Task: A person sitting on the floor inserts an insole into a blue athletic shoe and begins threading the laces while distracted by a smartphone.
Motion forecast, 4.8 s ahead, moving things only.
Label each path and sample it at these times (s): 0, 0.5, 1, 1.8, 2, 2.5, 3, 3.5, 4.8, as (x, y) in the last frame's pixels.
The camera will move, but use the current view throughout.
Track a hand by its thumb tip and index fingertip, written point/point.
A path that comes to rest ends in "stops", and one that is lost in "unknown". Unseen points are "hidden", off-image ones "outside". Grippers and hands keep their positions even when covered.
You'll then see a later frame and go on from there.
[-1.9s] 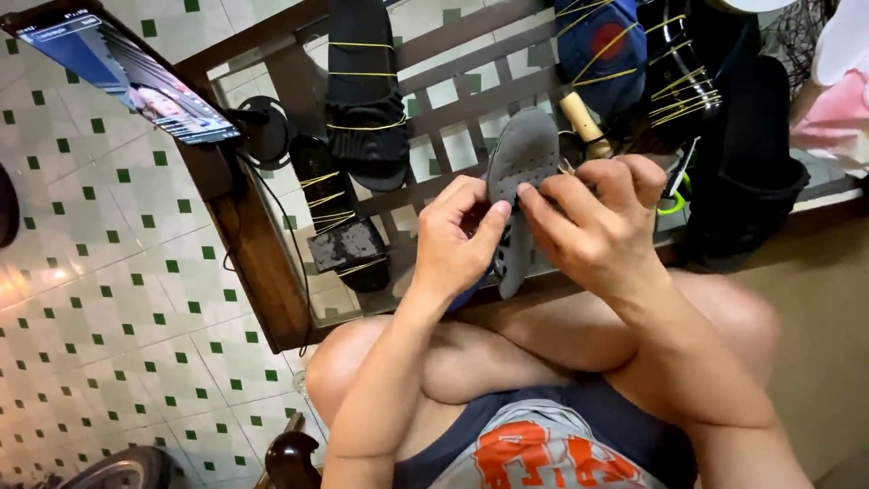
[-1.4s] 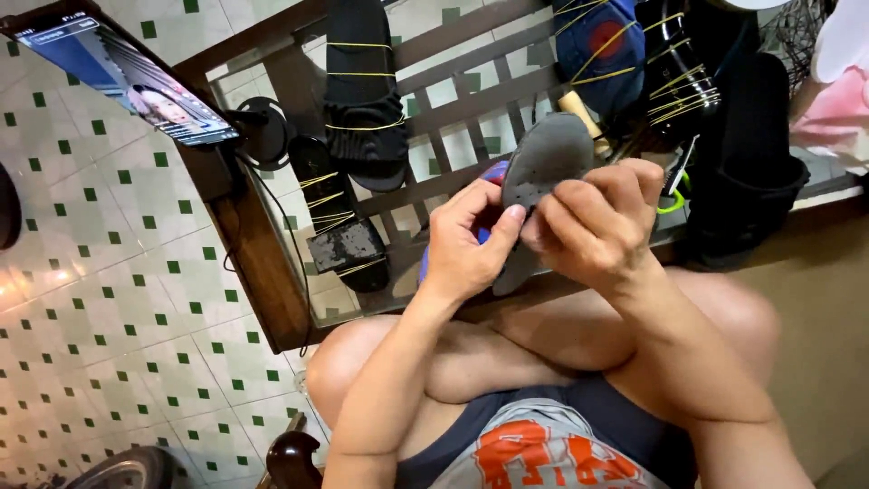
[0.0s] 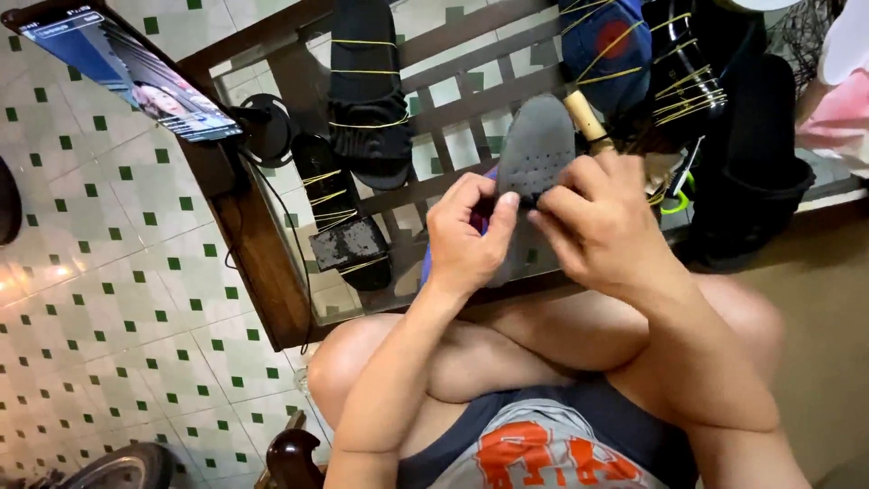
gray perforated insole: (531, 183) (536, 191) (515, 180) (494, 170) (508, 177) (518, 191) (533, 259) (541, 275) (548, 269)
black shoelace: (530, 211) (543, 227) (524, 228) (503, 193) (503, 231) (506, 234) (533, 223) (543, 237) (545, 228)
left hand: (508, 194)/(504, 206) (510, 197)/(502, 210) (490, 179)/(477, 201) (468, 167)/(461, 190) (478, 179)/(477, 190) (498, 199)/(492, 189) (524, 240)/(520, 249) (538, 253)/(529, 259) (545, 237)/(525, 259)
right hand: (538, 213)/(552, 218) (559, 252)/(568, 251) (548, 263)/(538, 255) (595, 377)/(603, 385) (567, 195)/(564, 196) (538, 213)/(531, 194) (544, 217)/(550, 229) (556, 260)/(546, 242) (550, 225)/(557, 236)

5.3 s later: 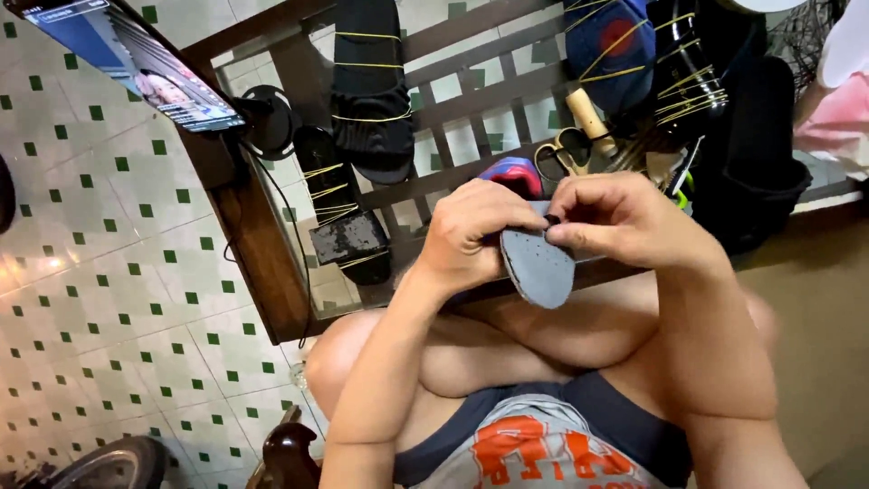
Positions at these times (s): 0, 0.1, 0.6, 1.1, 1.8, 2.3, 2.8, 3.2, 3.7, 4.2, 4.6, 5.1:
gray perforated insole: (538, 259) (549, 252) (554, 249) (561, 250) (571, 250) (552, 234) (554, 247) (557, 244) (561, 247) (551, 200) (558, 198) (561, 201)
black shoelace: (551, 219) (556, 210) (565, 204) (591, 210) (625, 190) (599, 217) (624, 181) (602, 184) (569, 221) (597, 130) stops
left hand: (534, 215)/(545, 232) (530, 214)/(544, 231) (525, 210)/(555, 234) (534, 219)/(559, 236) (553, 229)/(560, 236) (549, 216)/(548, 225) (542, 218)/(559, 240) (543, 221)/(563, 239) (541, 229)/(559, 242) (284, 139)/(247, 139) (170, 48)/outside (150, 61)/(11, 21)
right hand: (550, 236)/(557, 232) (554, 216)/(558, 214) (554, 195)/(567, 197) (607, 143)/(622, 184) (662, 108)/(623, 158) (638, 216)/(631, 218) (709, 118)/(696, 143) (633, 154)/(637, 97) (558, 210)/(572, 217) (630, 130)/(624, 132) (613, 136)/(613, 133) (618, 135)/(619, 134)

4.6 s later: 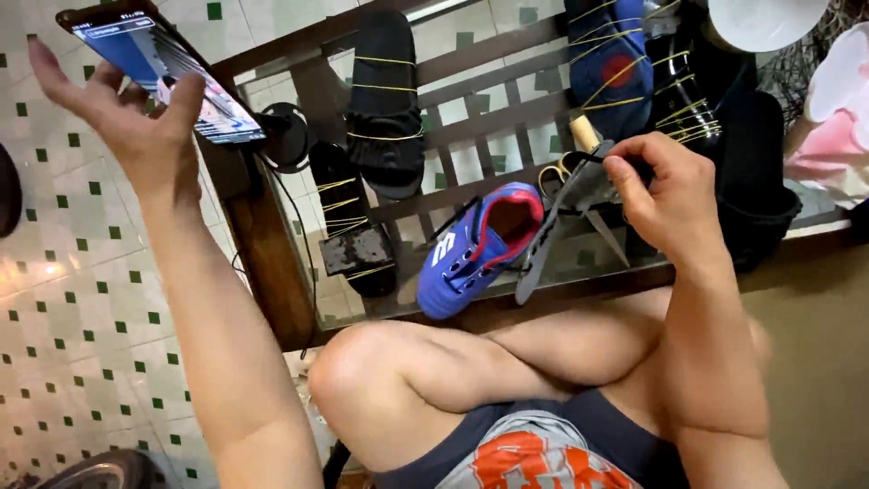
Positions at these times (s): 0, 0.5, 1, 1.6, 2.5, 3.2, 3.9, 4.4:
left hand: (198, 67)/(38, 44) (177, 78)/(53, 38) (113, 85)/(38, 53) (197, 53)/outside (149, 77)/outside (214, 76)/outside (95, 107)/outside (127, 62)/outside

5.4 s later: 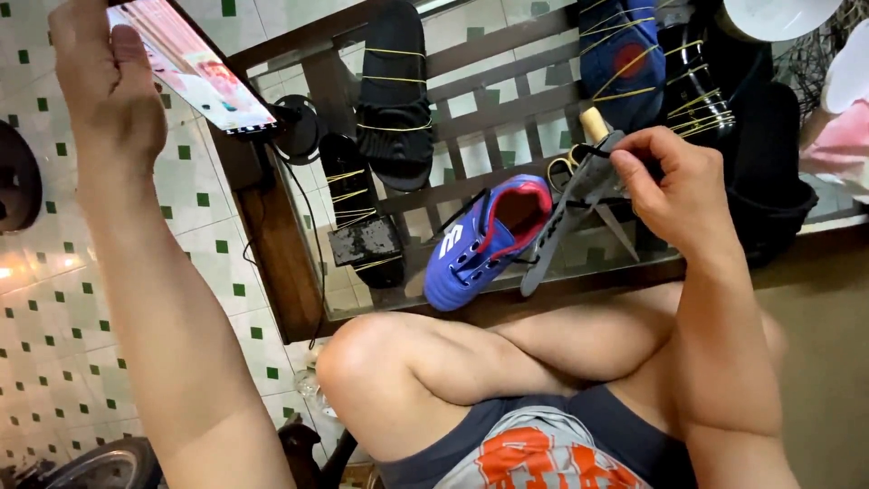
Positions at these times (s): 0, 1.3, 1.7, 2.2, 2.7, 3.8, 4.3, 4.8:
gray perforated insole: (565, 213) (562, 229) (558, 234) (580, 229) (557, 221) (519, 203) (528, 220) (531, 226)
black shoelace: (596, 152) (518, 194) (503, 174) (573, 156) (574, 149) (526, 206) (523, 211) (515, 223)
left hand: (112, 27)/outside (450, 202)/(468, 235) (446, 185)/(462, 175) (461, 191)/(476, 183) (539, 229)/(523, 180) (522, 209)/(513, 191) (526, 208)/(523, 217) (525, 216)/(516, 225)
right hand: (618, 155)/(618, 154) (570, 202)/(579, 193) (567, 202)/(581, 190) (630, 163)/(656, 144) (601, 155)/(576, 160) (548, 224)/(537, 223) (551, 200)/(558, 236) (553, 201)/(551, 237)

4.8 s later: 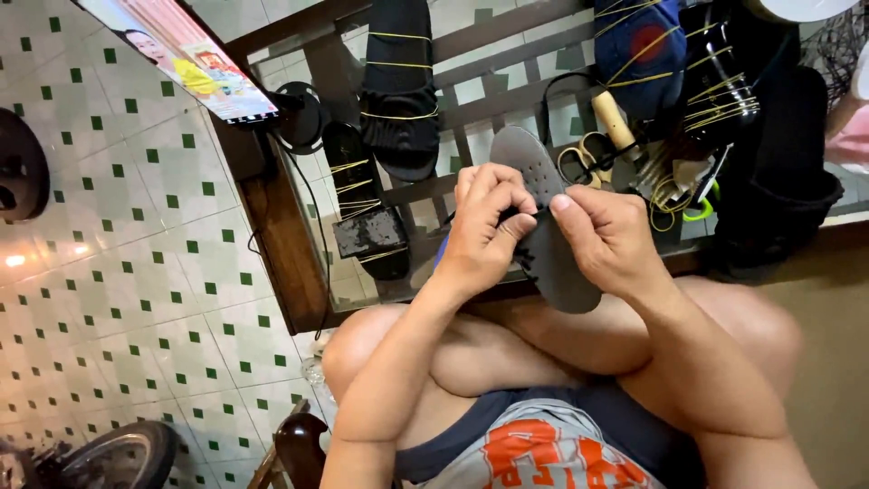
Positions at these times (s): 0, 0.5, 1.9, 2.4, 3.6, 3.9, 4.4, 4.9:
gray perforated insole: (543, 220) (538, 221) (541, 186) (547, 183) (529, 195) (521, 183) (541, 197) (532, 199)
black shoelace: (527, 217) (519, 245) (566, 82) (562, 82) (535, 207) (538, 199) (533, 217) (521, 205)
left hand: (538, 210)/(528, 219) (532, 218)/(520, 227) (518, 207)/(521, 195) (523, 224)/(535, 200) (514, 200)/(510, 186) (510, 201)/(509, 198) (524, 208)/(531, 196) (519, 211)/(519, 211)
right hand: (566, 193)/(564, 231) (556, 202)/(560, 223) (536, 208)/(533, 199) (542, 207)/(541, 203) (546, 200)/(543, 179) (536, 203)/(567, 145) (547, 200)/(544, 202) (572, 198)/(534, 181)

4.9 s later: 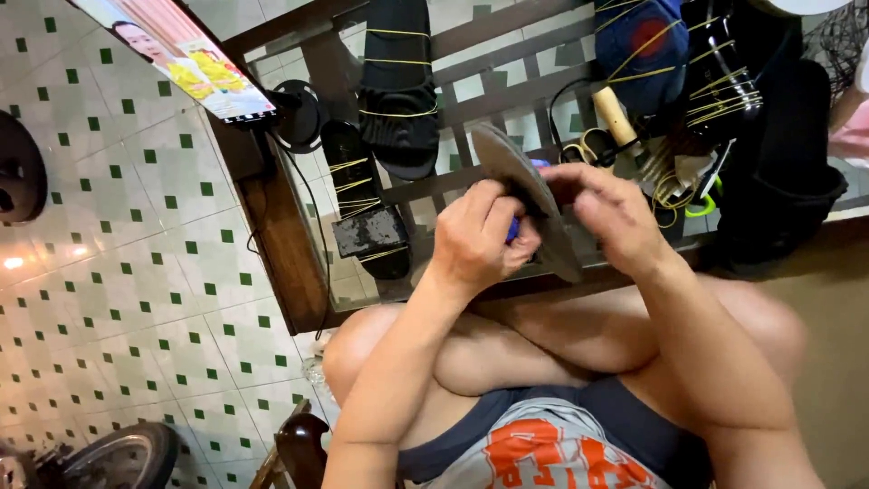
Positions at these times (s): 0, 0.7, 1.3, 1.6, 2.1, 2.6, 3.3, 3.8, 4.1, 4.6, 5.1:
gray perforated insole: (531, 198) (529, 194) (546, 215) (545, 219) (525, 207) (517, 201) (520, 199) (527, 196) (529, 193) (534, 184) (523, 194)
black shoelace: (520, 204) (539, 207) (546, 211) (541, 216) (560, 93) (562, 94) (520, 243) (525, 250) (523, 238) (528, 221) (544, 246)
left hand: (518, 210)/(519, 210) (530, 213)/(529, 219) (530, 208)/(540, 199) (533, 209)/(536, 199) (512, 217)/(506, 213) (520, 242)/(510, 239) (533, 238)/(519, 240) (536, 238)/(536, 240) (534, 233)/(540, 231) (520, 220)/(525, 217) (546, 267)/(532, 270)
right hand: (572, 196)/(533, 179) (558, 192)/(547, 198) (562, 188)/(553, 171) (551, 189)/(547, 169) (532, 230)/(521, 181) (535, 237)/(536, 215) (542, 228)/(535, 205) (539, 227)/(538, 213) (550, 221)/(542, 199) (549, 222)/(547, 196) (563, 221)/(546, 180)

